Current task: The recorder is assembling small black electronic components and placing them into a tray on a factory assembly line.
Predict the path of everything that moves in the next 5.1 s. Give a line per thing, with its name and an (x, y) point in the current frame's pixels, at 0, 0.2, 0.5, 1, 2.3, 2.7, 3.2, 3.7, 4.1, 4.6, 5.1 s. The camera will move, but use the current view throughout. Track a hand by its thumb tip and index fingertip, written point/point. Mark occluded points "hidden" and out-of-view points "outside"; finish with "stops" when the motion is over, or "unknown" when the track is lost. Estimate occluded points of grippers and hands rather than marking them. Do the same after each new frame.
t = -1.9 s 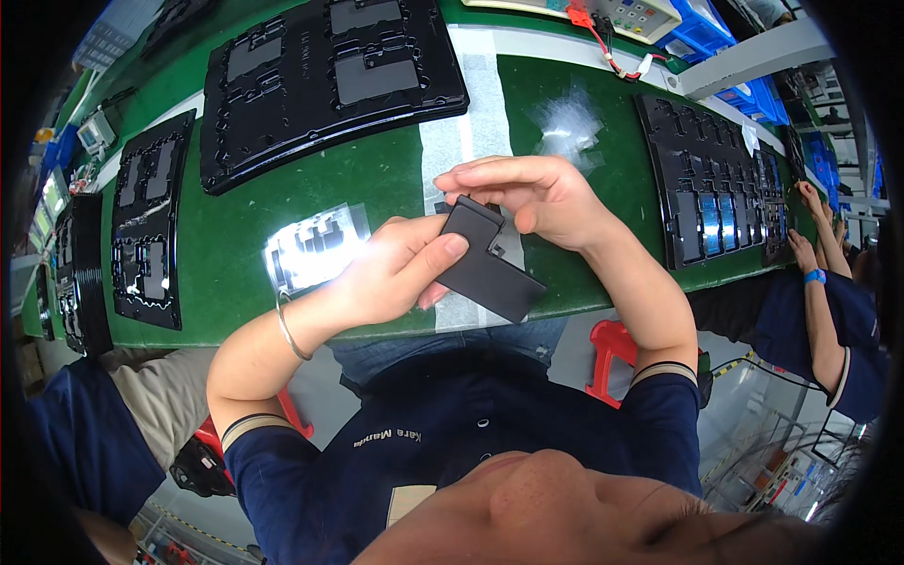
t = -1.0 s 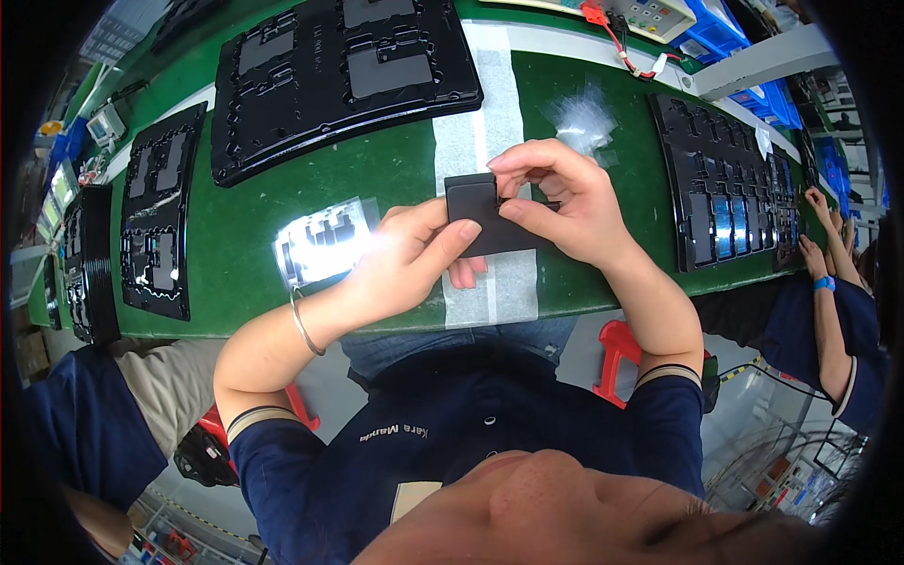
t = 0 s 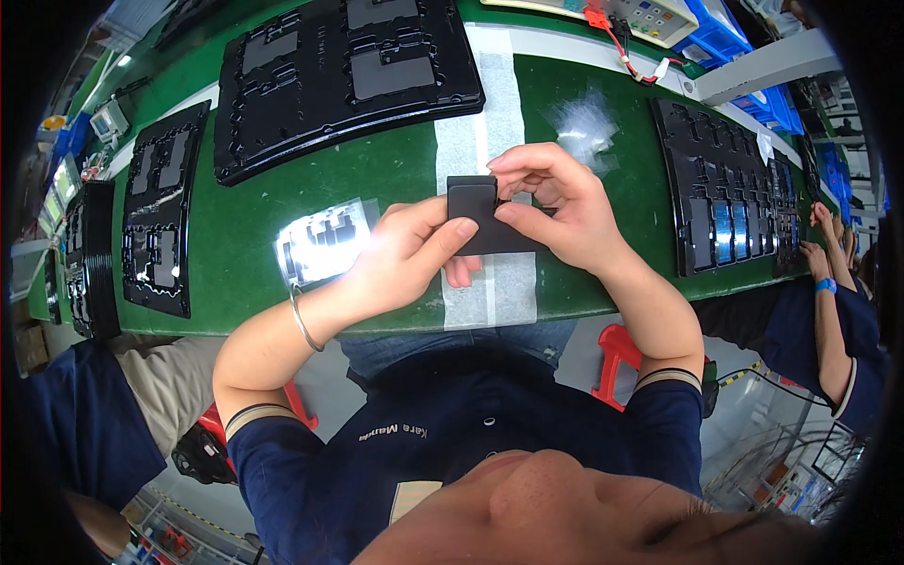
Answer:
black L-shaped battery: (487, 226) (488, 226) (488, 223) (488, 220) (552, 242) (542, 255) stops
left hand: (468, 220)/(479, 233) (469, 222)/(481, 234) (470, 220)/(482, 233) (464, 215)/(481, 218) (437, 318)/(462, 262) (442, 316)/(461, 265) (443, 296)/(460, 277) (444, 311)/(464, 269) unknown
right hand: (501, 215)/(491, 164) (503, 216)/(491, 169) (502, 211)/(492, 174) (514, 217)/(507, 163) (565, 292)/(541, 218) (558, 302)/(531, 226) (554, 302)/(532, 237) stops

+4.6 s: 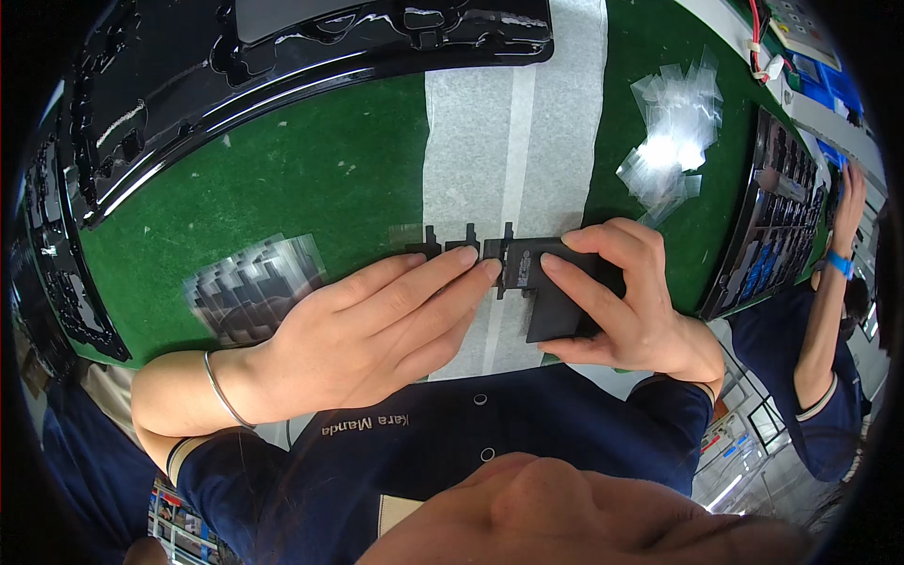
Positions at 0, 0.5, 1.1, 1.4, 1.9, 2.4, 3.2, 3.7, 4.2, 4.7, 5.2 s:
black L-shaped battery: (555, 290) (553, 286) (562, 260) (451, 363) (424, 368) (458, 393) (519, 355) (463, 371) (468, 379) (475, 373) (477, 381)
clear sheet with black adhesive tabs: (462, 250) (461, 252) (541, 207) (500, 374) (532, 254) (544, 337) stops
left hand: (428, 350)/(450, 301) (426, 350)/(450, 299) (445, 386)/(464, 381) (433, 379)/(371, 283) (409, 384)/(364, 315) (456, 401)/(437, 397) (560, 419)/(540, 385) (455, 375)/(441, 322) (462, 370)/(455, 350) (460, 346)/(433, 311) (454, 382)/(465, 351)
right hand: (562, 337)/(554, 262) (562, 339)/(551, 267) (568, 272)/(572, 226) (459, 370)/(499, 343) (553, 243)/(579, 260) (484, 374)/(500, 360) (504, 344)/(542, 372) (486, 374)/(516, 356) (518, 370)/(544, 364) (515, 453)/(545, 364) (508, 389)/(520, 375)

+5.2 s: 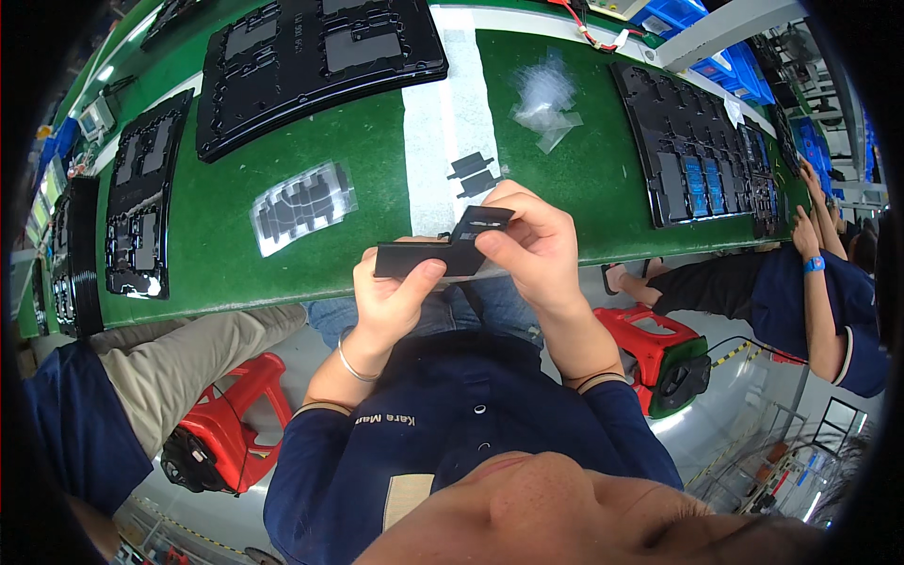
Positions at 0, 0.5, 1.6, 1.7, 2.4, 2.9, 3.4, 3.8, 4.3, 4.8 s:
black L-shaped battery: (451, 251) (446, 254) (444, 241) (443, 240) (453, 254) (441, 242) (386, 222) (233, 102) (232, 94) (232, 94)
clear sheet with black adhesive tabs: (473, 174) (473, 174) (473, 174) (473, 174) (473, 174) (473, 174) (473, 174) (444, 197) (446, 267) (440, 142)
left hand: (435, 264)/(441, 240) (436, 260)/(448, 250) (422, 245)/(442, 230) (422, 244)/(442, 229) (432, 258)/(451, 242) (431, 244)/(446, 230) (376, 229)/(390, 200) (241, 80)/(237, 73) (337, 123)/(333, 73) (441, 144)/(439, 132)
right hand: (472, 244)/(474, 221) (470, 254)/(463, 214) (493, 199)/(492, 203) (495, 197)/(491, 203) (472, 200)/(482, 220) (459, 197)/(463, 198) (493, 184)/(480, 170) (472, 264)/(454, 214) (469, 278)/(458, 268) (459, 142)/(460, 96)

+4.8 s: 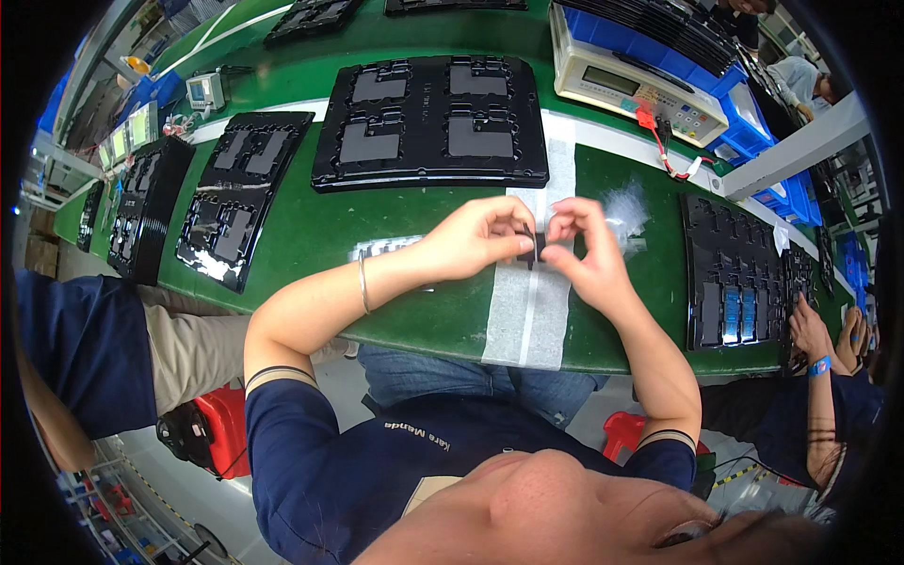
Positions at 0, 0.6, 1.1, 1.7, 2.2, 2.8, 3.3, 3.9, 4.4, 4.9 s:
black L-shaped battery: (476, 83) (476, 83) (476, 83) (476, 83) (476, 86) (470, 83) (482, 94) (565, 195) (529, 235) (532, 278)
clear sheet with black adhesive tabs: (531, 247) (526, 283) (522, 278) (519, 271) stops
left hand: (529, 246)/(530, 235) (524, 280)/(535, 275) (518, 278)/(531, 258) (512, 188)/(518, 155) (506, 98)/(495, 73) (496, 109)/(499, 71) (492, 96)/(498, 88) (544, 193)/(550, 176) (512, 236)/(509, 218) (522, 283)/(512, 308)
right hand: (544, 249)/(554, 209) (533, 279)/(535, 251) (603, 231)/(602, 206) (588, 235)/(592, 189) (581, 248)/(584, 205) (575, 247)/(577, 210) (576, 236)/(576, 209) (584, 188)/(564, 193) (557, 240)/(551, 241) (545, 255)/(536, 255)

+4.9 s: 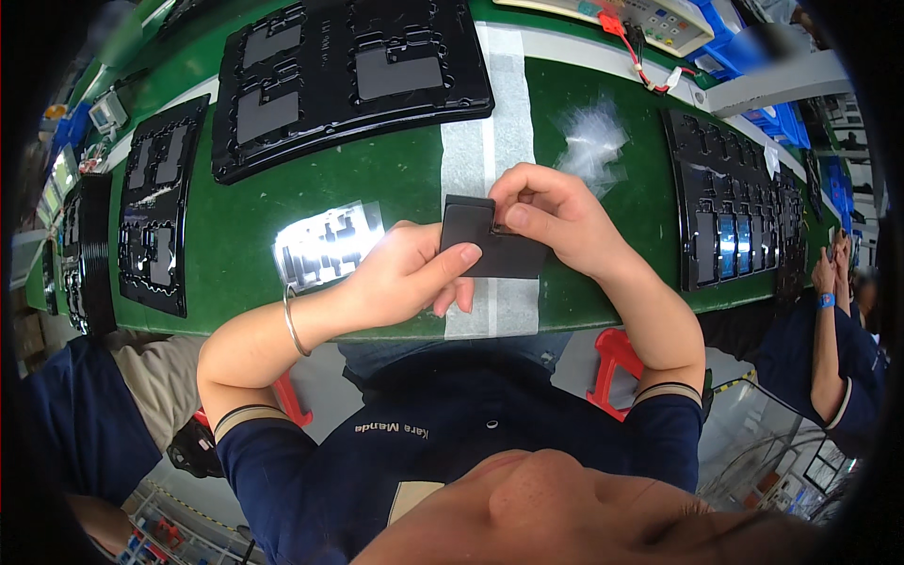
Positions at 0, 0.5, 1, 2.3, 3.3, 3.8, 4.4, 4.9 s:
black L-shaped battery: (487, 246) (494, 278) (489, 284) (489, 259) (507, 295) (491, 244) (491, 261) (496, 297)
left hand: (476, 250)/(469, 280) (483, 272)/(463, 300) (480, 269)/(450, 297) (476, 247)/(466, 287) (485, 277)/(478, 314) (476, 238)/(486, 269) (480, 249)/(476, 284) (485, 283)/(456, 320)
right hand: (501, 212)/(491, 211) (489, 223)/(495, 241) (477, 226)/(506, 242) (493, 255)/(461, 205) (527, 245)/(466, 198) (509, 233)/(492, 173) (499, 244)/(468, 200) (477, 236)/(500, 247)

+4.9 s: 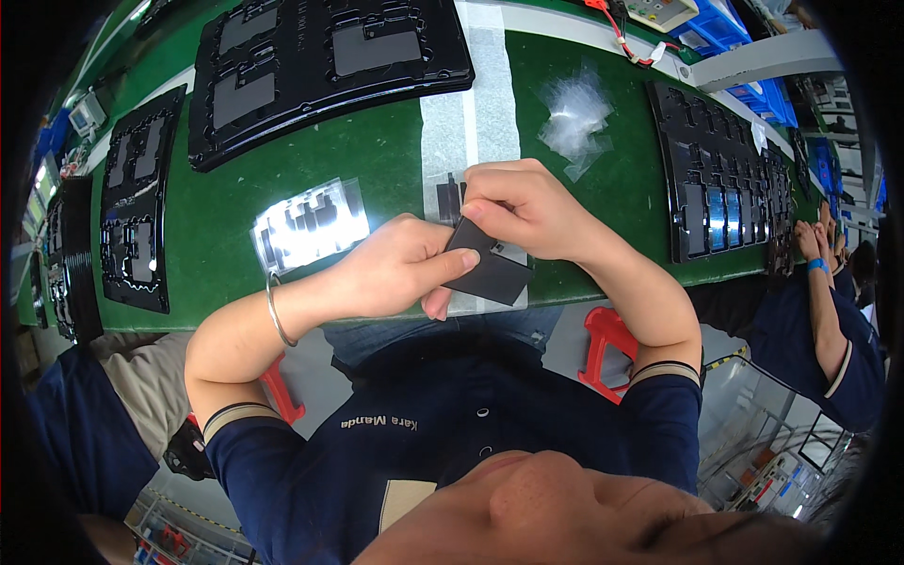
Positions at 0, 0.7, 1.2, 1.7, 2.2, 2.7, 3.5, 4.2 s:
black L-shaped battery: (484, 266) (476, 215) (475, 197) (534, 221) (537, 238) (534, 240) (529, 245) (527, 244)
clear sheet with black adhesive tabs: (449, 199) hidden hidden (463, 204) (463, 218) (464, 222) (466, 222) hidden
left hand: (472, 255)/(444, 295) (460, 215)/(466, 249) (453, 226)/(459, 220) (434, 274)/(463, 226) (435, 270)/(451, 241) (430, 276)/(454, 247) (428, 279)/(454, 248) unknown
right hand: (462, 205)/(486, 218) (496, 211)/(463, 151) (506, 198)/(502, 167) (545, 284)/(531, 246) (557, 284)/(524, 213) unknown

